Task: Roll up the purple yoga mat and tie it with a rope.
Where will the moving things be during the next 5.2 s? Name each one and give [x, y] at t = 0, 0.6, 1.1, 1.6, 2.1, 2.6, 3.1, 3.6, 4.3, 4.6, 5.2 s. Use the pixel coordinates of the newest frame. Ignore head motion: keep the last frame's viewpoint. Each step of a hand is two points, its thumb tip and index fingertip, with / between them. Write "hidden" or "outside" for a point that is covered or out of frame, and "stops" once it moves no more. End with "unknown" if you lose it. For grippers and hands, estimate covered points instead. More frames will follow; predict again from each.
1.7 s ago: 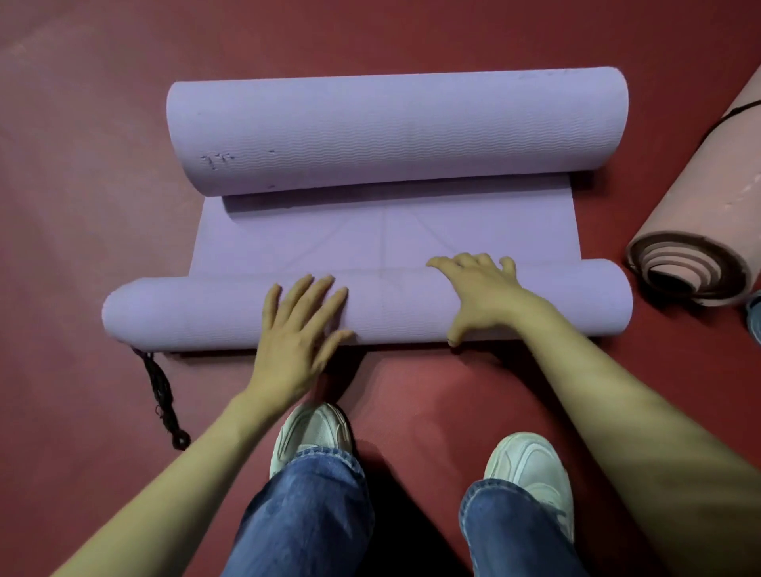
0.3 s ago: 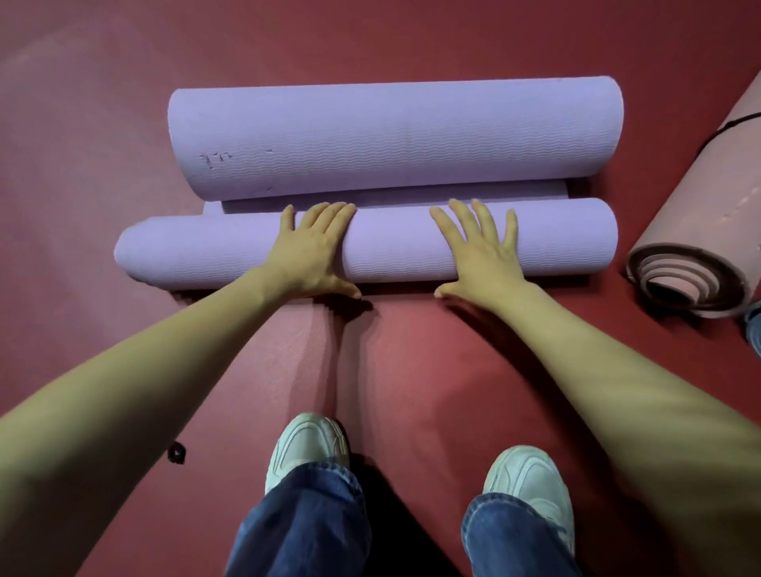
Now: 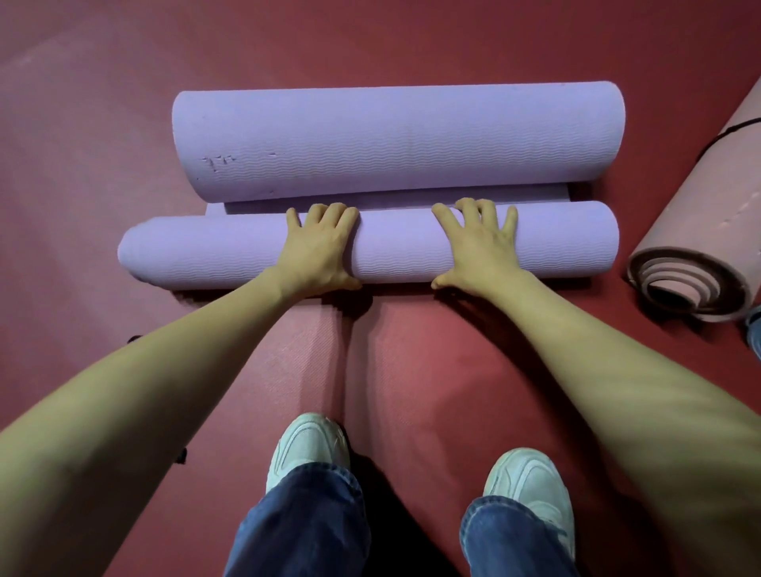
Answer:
purple yoga mat: [386, 234] [397, 349] [396, 344] [396, 301] [397, 277] [397, 258] [389, 297] [369, 362] [367, 294] [368, 286] [371, 256]
left hand: [356, 288]/[350, 218] [367, 407]/[359, 328] [367, 388]/[365, 311] [371, 316]/[343, 276] [369, 297]/[347, 255] [360, 311]/[352, 224] [361, 354]/[342, 279] [342, 424]/[321, 338] [319, 285]/[294, 273] [358, 319]/[324, 270] [353, 307]/[332, 223]
right hand: [432, 285]/[437, 204] [449, 425]/[456, 339] [423, 316]/[433, 313] [435, 280]/[448, 240] [413, 300]/[447, 241] [437, 315]/[446, 220] [457, 354]/[445, 265] [398, 395]/[420, 326] [421, 317]/[439, 269] [413, 290]/[436, 239] [427, 311]/[420, 209]

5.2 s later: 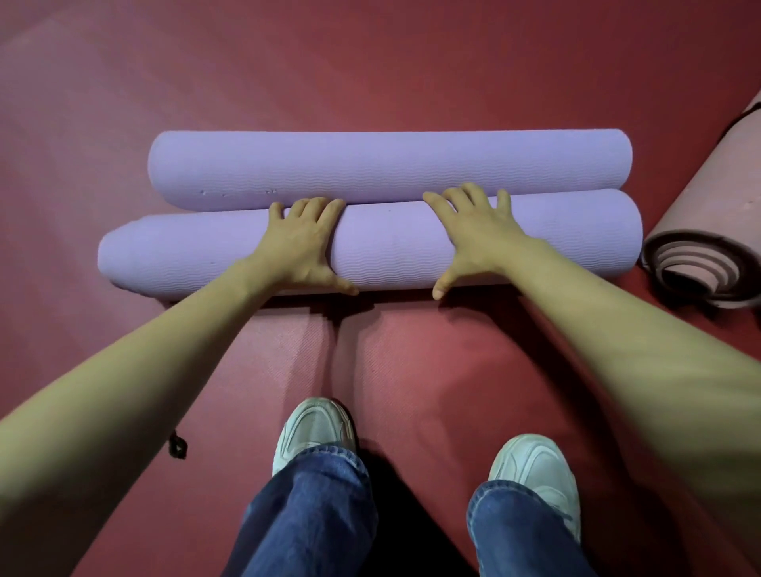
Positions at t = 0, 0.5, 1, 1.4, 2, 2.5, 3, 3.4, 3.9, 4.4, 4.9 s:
purple yoga mat: [378, 240] [387, 293] [400, 353] [401, 308] [404, 268] [405, 247] [385, 324] [386, 343] [387, 288] [387, 257] [461, 341]
left hand: [359, 292]/[337, 207] [361, 351]/[341, 267] [371, 410]/[355, 317] [375, 315]/[348, 268] [390, 319]/[354, 237] [369, 307]/[353, 215] [352, 373]/[329, 292] [355, 399]/[335, 309] [355, 296]/[345, 267] [364, 315]/[345, 217] [439, 398]/[425, 301]
right hand: [435, 297]/[428, 192] [449, 353]/[444, 258] [451, 419]/[452, 308] [435, 280]/[451, 238] [432, 306]/[456, 240] [460, 313]/[456, 216] [454, 378]/[437, 290] [448, 402]/[435, 304] [433, 330]/[430, 255] [428, 305]/[420, 199] [504, 398]/[512, 289]

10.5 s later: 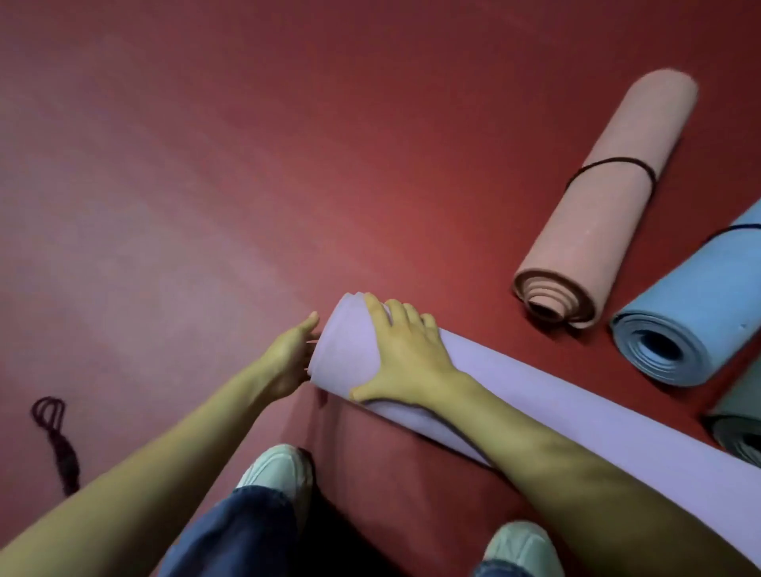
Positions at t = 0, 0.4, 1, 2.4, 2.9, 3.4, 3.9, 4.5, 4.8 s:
purple yoga mat: [541, 416] [406, 378] [371, 365] [404, 366] [420, 365] [432, 369] [440, 402] [438, 369] [432, 372]
black rope loop: [62, 450] [62, 450] [135, 369] [166, 348] [224, 346] [225, 345] [244, 347] [281, 324] [284, 323]
left hand: [319, 314]/[340, 333] [150, 378]/[141, 355] [141, 387]/[142, 389] [171, 390]/[160, 383] [233, 376]/[224, 371] [228, 341]/[224, 347] [294, 278]/[296, 283] [255, 337]/[261, 334] [271, 317]/[241, 309]
right hand: [351, 389]/[367, 288] [253, 390]/[269, 296] [243, 337]/[257, 314] [274, 396]/[273, 285] [274, 376]/[279, 268] [282, 380]/[288, 281] [280, 422]/[298, 321] [299, 296]/[294, 287] [274, 292]/[310, 288]

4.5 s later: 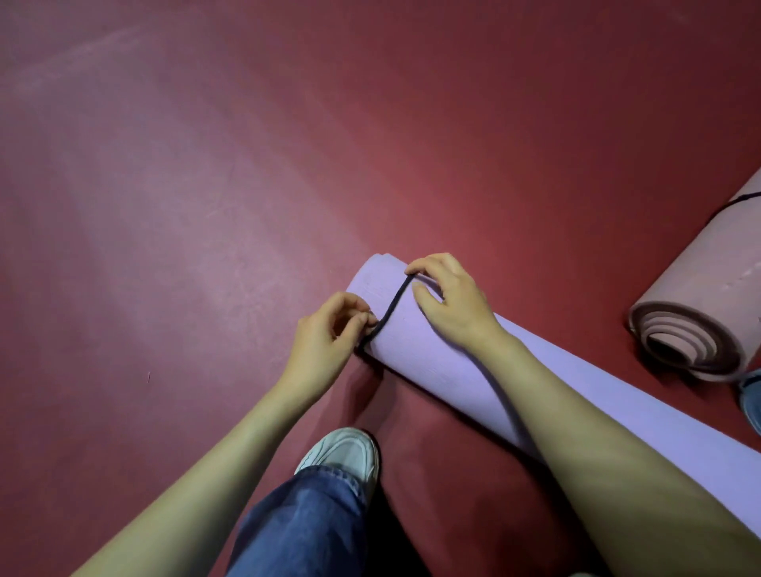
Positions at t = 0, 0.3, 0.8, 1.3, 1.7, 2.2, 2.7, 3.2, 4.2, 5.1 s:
purple yoga mat: [559, 399] [552, 401] [577, 385] [603, 402] [562, 425] [609, 389] [610, 368] [590, 426] [592, 371] [621, 421]
black rope loop: [390, 309] [388, 308] [419, 288] [506, 313] [480, 343] [568, 335] [575, 362] [606, 405] [608, 378] [605, 394]
left hand: [361, 316]/[370, 315] [379, 299]/[351, 284] [408, 256]/[374, 250] [414, 255]/[432, 245] [439, 356]/[401, 316] [496, 264]/[471, 244] [560, 274]/[550, 260] [515, 365]/[496, 349] [588, 314]/[541, 284] [590, 349]/[535, 361]
right hand: [412, 284]/[405, 272] [386, 273]/[420, 276] [455, 250]/[445, 258] [516, 329]/[521, 356] [517, 259]/[488, 274] [551, 334]/[567, 352] [551, 407]/[566, 432] [682, 337]/[620, 324] [607, 433]/[598, 417] [620, 473]/[673, 387]

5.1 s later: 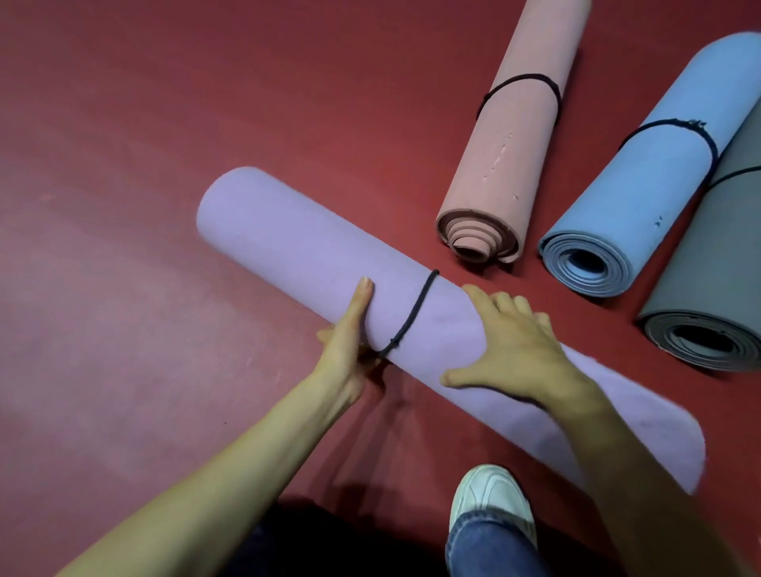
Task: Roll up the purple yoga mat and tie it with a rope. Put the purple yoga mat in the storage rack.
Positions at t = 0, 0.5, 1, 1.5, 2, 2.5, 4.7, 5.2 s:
purple yoga mat: [434, 331] [454, 321] [458, 263] hidden hidden hidden outside outside
black rope loop: [414, 314] [437, 299] [450, 256] hidden hidden hidden outside outside
left hand: [378, 282]/[365, 311] [431, 265]/[386, 290] [433, 219]/[394, 240] unknown
right hand: [443, 376]/[464, 283] [438, 372]/[479, 269] [459, 326]/[494, 214] unknown

